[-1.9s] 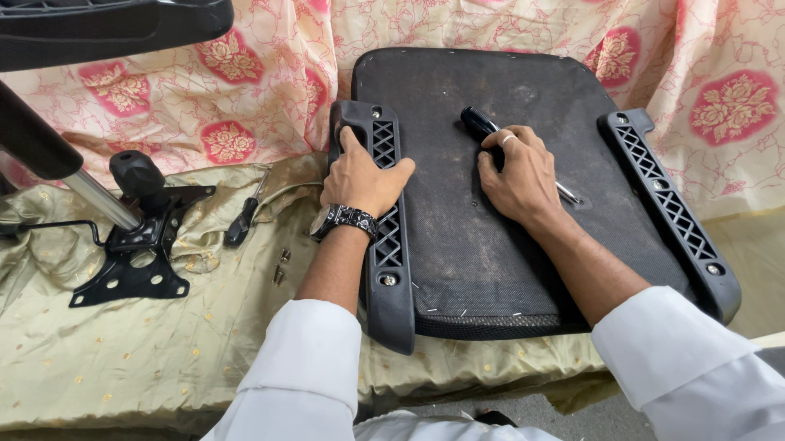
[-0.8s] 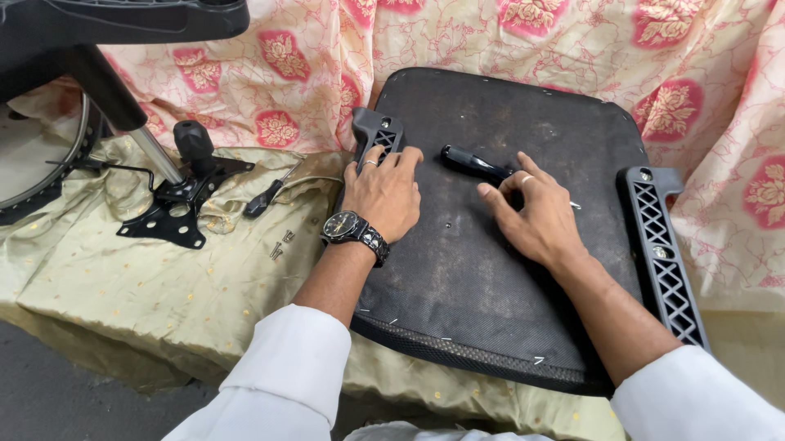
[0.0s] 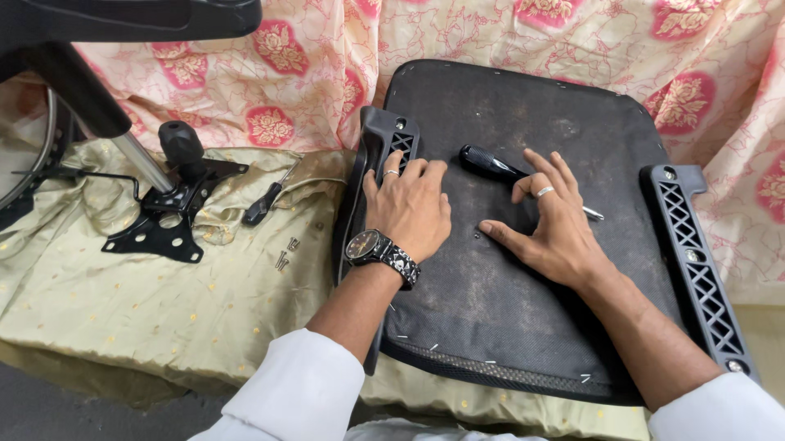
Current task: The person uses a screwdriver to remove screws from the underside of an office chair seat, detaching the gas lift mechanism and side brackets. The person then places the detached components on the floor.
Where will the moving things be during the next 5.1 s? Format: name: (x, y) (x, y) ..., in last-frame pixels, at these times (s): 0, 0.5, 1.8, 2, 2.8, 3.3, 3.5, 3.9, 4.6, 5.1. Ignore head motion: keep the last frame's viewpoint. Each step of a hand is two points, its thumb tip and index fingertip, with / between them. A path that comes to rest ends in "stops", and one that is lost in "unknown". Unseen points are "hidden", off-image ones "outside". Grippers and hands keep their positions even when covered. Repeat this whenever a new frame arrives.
large black-handled screwdriver: (516, 176) (516, 176) (542, 103) (553, 85) (528, 102) (530, 82) (502, 68) (474, 57) (439, 42) (442, 37)
left hand: (442, 198)/(439, 167) (447, 198)/(437, 179) (436, 190)/(405, 122) (435, 190)/(404, 122) (435, 188)/(387, 114) (435, 188)/(371, 115) (435, 188)/(371, 115) (434, 189)/(369, 115) (430, 190)/(365, 115) (427, 189)/(363, 115)
right hand: (489, 225)/(520, 204) (482, 225)/(509, 230) (534, 97)/(537, 62) (554, 69)/(548, 50) (537, 71)/(529, 85) (521, 68)/(581, 51) (488, 63)/(558, 32) (456, 53)/(514, 15) (421, 50)/outside (423, 42)/outside

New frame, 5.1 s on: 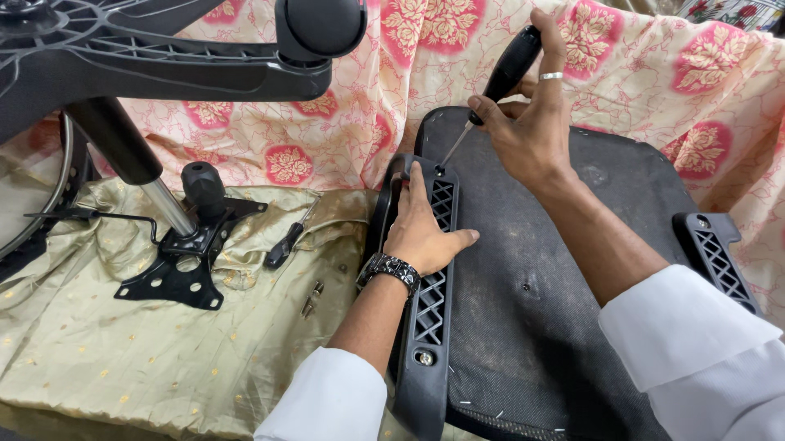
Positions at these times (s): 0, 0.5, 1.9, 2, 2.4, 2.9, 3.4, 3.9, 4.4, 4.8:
large black-handled screwdriver: (493, 93) (465, 95) (466, 88) (463, 86) (469, 87) (476, 86) stops
left hand: (473, 239)/(405, 162) (473, 239)/(404, 162) (472, 240)/(397, 183) stops
right hand: (478, 98)/(542, 17) (448, 96)/(489, 17) (466, 55)/(480, 9) (469, 57)/(476, 13) (472, 46)/(482, 9) (495, 42)/(492, 10) (495, 42)/(496, 19) (499, 38)/(498, 14) (502, 38)/(502, 6) (501, 40)/(505, 15)

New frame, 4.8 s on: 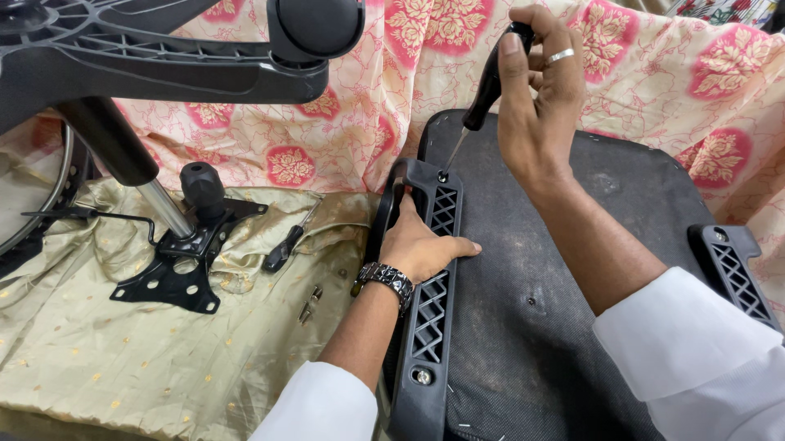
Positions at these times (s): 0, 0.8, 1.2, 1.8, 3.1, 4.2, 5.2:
left hand: (474, 251)/(397, 193) (474, 252)/(397, 190) (476, 247)/(396, 187) (452, 163)/(453, 155) (448, 171)/(446, 165) (451, 170)/(444, 168) (456, 175)/(447, 173)
right hand: (508, 45)/(513, 18) (499, 48)/(513, 15) (505, 47)/(517, 15) (510, 51)/(522, 11) (489, 44)/(503, 36) (485, 55)/(502, 15) (490, 62)/(516, 15)

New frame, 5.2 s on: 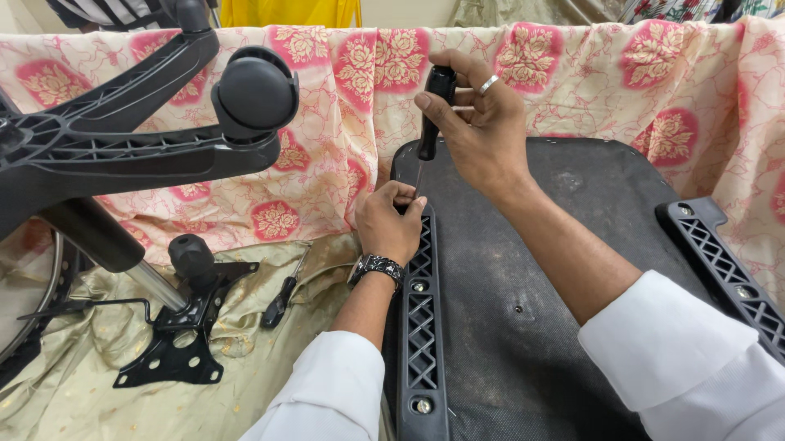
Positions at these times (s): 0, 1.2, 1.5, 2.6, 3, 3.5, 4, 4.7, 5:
right hand: (420, 100)/(433, 57) (427, 109)/(439, 60) (428, 109)/(435, 64) (425, 105)/(445, 62) (439, 94)/(450, 56) (430, 91)/(436, 51) (439, 92)/(448, 55) (428, 89)/(437, 57) (435, 89)/(442, 54)

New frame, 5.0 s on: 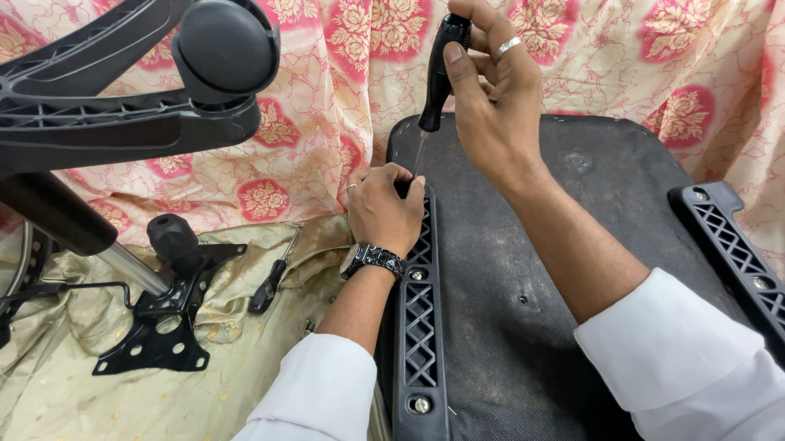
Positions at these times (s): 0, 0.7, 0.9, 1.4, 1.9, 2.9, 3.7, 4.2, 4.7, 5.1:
large black-handled screwdriver: (438, 93) (434, 99) (429, 96) (421, 96) (419, 98) (426, 94) stops
right hand: (444, 53)/(453, 10) (416, 74)/(445, 20) (427, 64)/(439, 13) (420, 67)/(426, 9) (415, 81)/(421, 20) (431, 51)/(429, 8) (423, 43)/(428, 12) (419, 41)/(420, 7) (420, 48)/(422, 7) (423, 50)/(425, 14)

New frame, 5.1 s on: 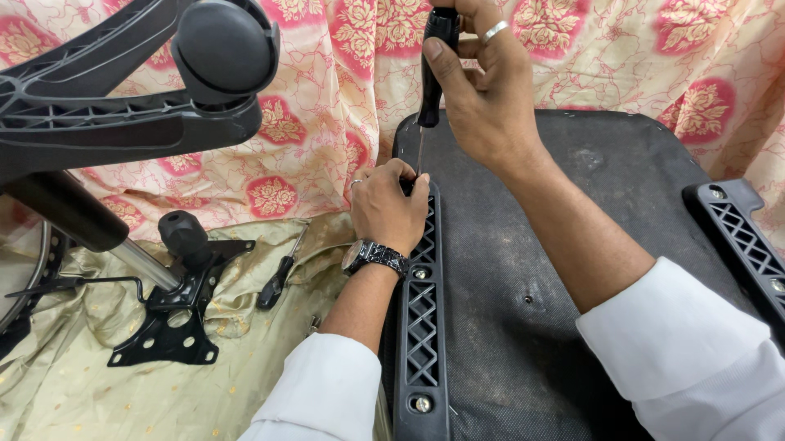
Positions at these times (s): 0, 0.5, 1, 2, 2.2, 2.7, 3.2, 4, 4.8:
right hand: (429, 44)/(431, 7) (443, 38)/outside (451, 45)/(456, 10) (455, 48)/(458, 12) (441, 42)/(450, 16) (442, 39)/(446, 22) (443, 34)/(447, 13) (457, 33)/(451, 20) (459, 25)/(452, 20)

